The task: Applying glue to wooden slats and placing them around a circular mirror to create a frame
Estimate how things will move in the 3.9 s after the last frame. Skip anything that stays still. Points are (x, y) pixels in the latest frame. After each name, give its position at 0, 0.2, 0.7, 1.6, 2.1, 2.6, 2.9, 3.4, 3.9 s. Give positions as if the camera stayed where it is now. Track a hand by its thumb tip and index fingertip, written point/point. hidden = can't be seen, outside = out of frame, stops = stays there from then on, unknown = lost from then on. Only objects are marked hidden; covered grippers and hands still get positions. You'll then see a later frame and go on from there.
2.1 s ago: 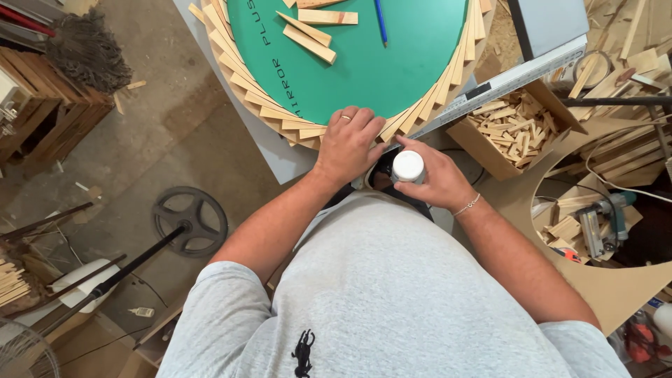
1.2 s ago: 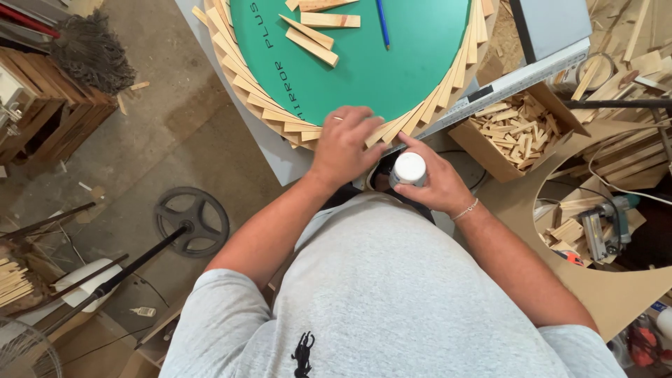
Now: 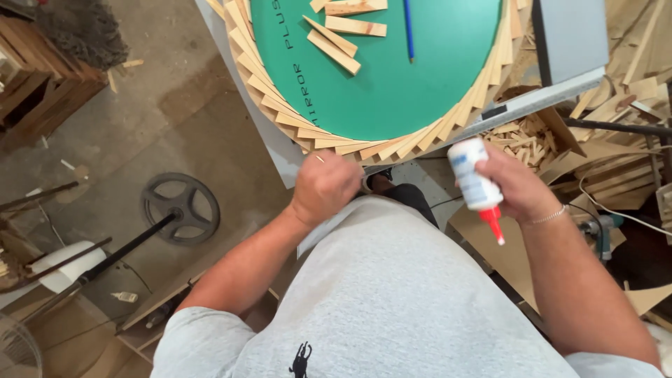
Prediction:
white glue bottle with red nozzle: (478, 184) (458, 204) (444, 199) (439, 192) (436, 194) (434, 192) (434, 191) (436, 192) (431, 183)
left hand: (359, 171)/(353, 178) (370, 185)/(362, 189) (384, 151)/(375, 141) (382, 147)/(377, 146) (382, 147)/(377, 146) (382, 147)/(377, 146) (383, 147)/(377, 144) (359, 149)/(358, 148) (359, 148)/(359, 147)
right hand: (472, 165)/(455, 156) (444, 191)/(424, 163) (428, 194)/(407, 157) (426, 187)/(405, 152) (427, 189)/(407, 154) (424, 188)/(405, 152) (425, 187)/(406, 151) (430, 189)/(411, 152) (424, 183)/(406, 147)

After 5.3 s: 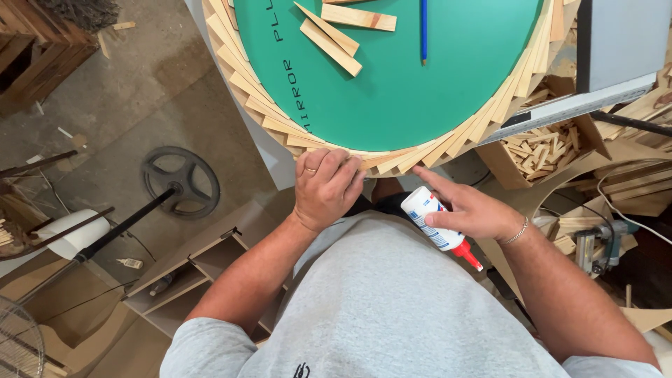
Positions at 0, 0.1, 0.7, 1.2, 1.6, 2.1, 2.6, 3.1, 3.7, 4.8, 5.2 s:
left hand: (364, 171)/(359, 162) (369, 173)/(364, 163) (379, 172)/(382, 165) (365, 171)/(359, 173) (376, 167)/(373, 165) (378, 170)/(373, 167) (397, 166)/(393, 169) (399, 166)/(391, 172) (424, 163)/(418, 133) (398, 123)/(404, 114) (391, 180)/(394, 179)

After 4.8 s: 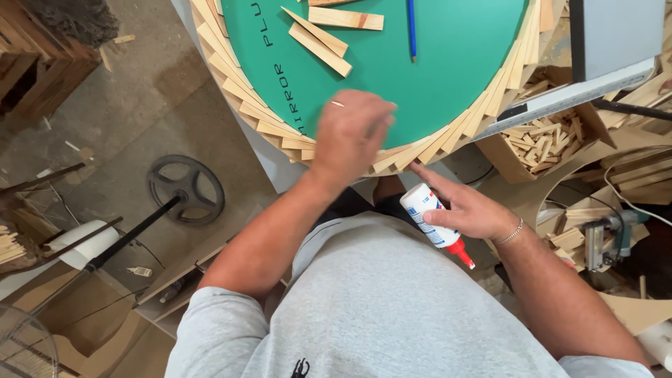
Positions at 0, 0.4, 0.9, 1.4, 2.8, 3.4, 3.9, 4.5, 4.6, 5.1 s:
white glue bottle with red nozzle: (434, 220) (434, 221) (432, 220) (434, 221) (472, 224) (431, 218) (457, 222) (477, 197) (479, 196) (477, 205)
left hand: (389, 120)/(394, 110) (384, 176)/(387, 175) (394, 187)/(403, 176) (394, 187)/(402, 177) (435, 154)/(463, 120) (443, 115)/(448, 121) (420, 186)/(415, 187) (421, 184)/(405, 180) (418, 184)/(406, 180) (424, 186)/(416, 185)
right hand: (424, 214)/(412, 163) (423, 216)/(414, 161) (421, 214)/(413, 160) (423, 214)/(414, 159) (487, 208)/(465, 195) (432, 211)/(414, 176) (462, 215)/(446, 171) (487, 196)/(476, 136) (489, 194)/(474, 133) (491, 202)/(465, 145)

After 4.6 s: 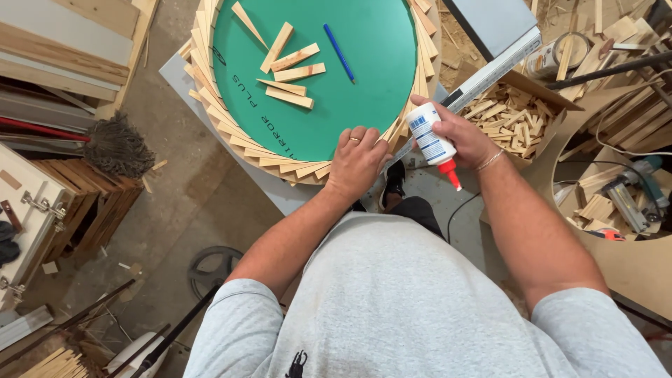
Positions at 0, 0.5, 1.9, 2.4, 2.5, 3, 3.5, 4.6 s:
white glue bottle with red nozzle: (434, 141) (434, 147) (503, 150) (450, 184) (443, 193) (443, 182) (447, 184) (469, 177)
tapered wooden slat: (396, 130) (397, 129) (379, 158) (376, 181) (375, 181) (377, 183) (377, 191) (389, 195)
left hand: (391, 155)/(378, 153) (396, 156)/(387, 154) (374, 166)/(371, 176) (368, 188)/(376, 194) (367, 189)/(375, 195) (366, 191)/(374, 196) (369, 200)/(376, 201) (378, 202)/(390, 200)
right hand: (434, 131)/(411, 100) (438, 135)/(408, 110) (520, 167)/(503, 126) (439, 209)/(461, 154) (432, 213)/(457, 158) (426, 202)/(448, 154) (436, 204)/(461, 157) (462, 198)/(482, 152)

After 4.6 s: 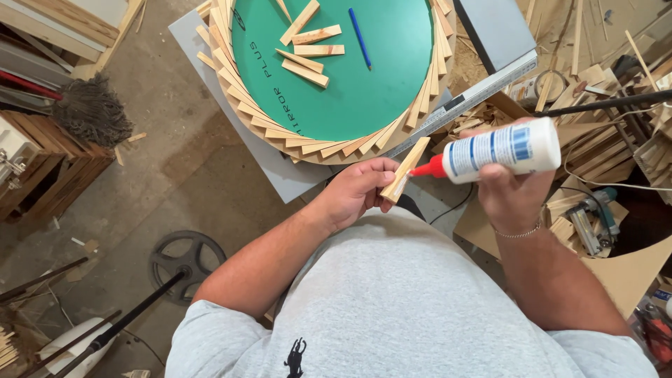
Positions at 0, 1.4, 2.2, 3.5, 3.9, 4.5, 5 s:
white glue bottle with red nozzle: (494, 152) (521, 110) (506, 90) (514, 95) stops
tapered wooden slat: (404, 171) (410, 136) (412, 109) (415, 107) (416, 112) (392, 141) (394, 141)
left hand: (393, 177)/(403, 177) (396, 159)/(393, 153) (404, 133)/(399, 134) (404, 130)/(403, 118) (407, 130)/(406, 123) (377, 159)/(372, 170) (381, 157)/(376, 168)
right hand: (485, 170)/(507, 131) (547, 101)/(517, 105) (534, 75)/(500, 84) (541, 82)/(506, 87) (543, 82)/(509, 87) stops

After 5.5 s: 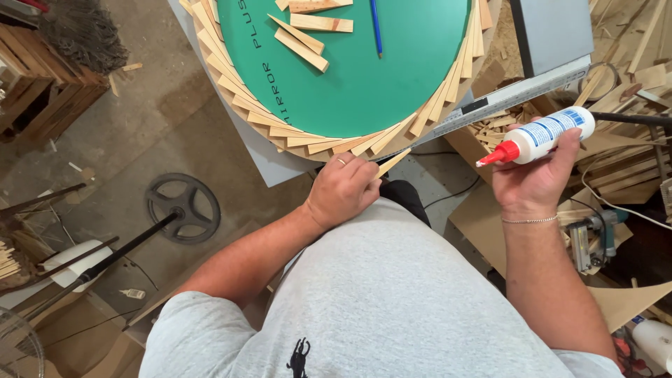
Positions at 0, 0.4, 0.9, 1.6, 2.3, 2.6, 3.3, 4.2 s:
white glue bottle with red nozzle: (542, 135) (541, 135) (541, 137) (542, 136) (498, 145) (460, 146) (472, 144) (445, 145)
tapered wooden slat: (390, 165) (396, 152) (410, 126) (419, 120) (408, 125) stops
left hand: (370, 174)/(367, 178) (383, 167)/(383, 158) (398, 143)/(401, 129) (399, 133)/(407, 123) (386, 144)/(379, 134) (405, 147)/(400, 144) (404, 134)/(401, 139) (398, 118)/(392, 113)
right hand: (578, 134)/(541, 123) (576, 134)/(539, 123) (576, 133)/(540, 124) (576, 133)/(543, 123) (522, 134)/(493, 133) (480, 134)/(450, 135) (492, 134)/(462, 131) (459, 134)/(434, 133)

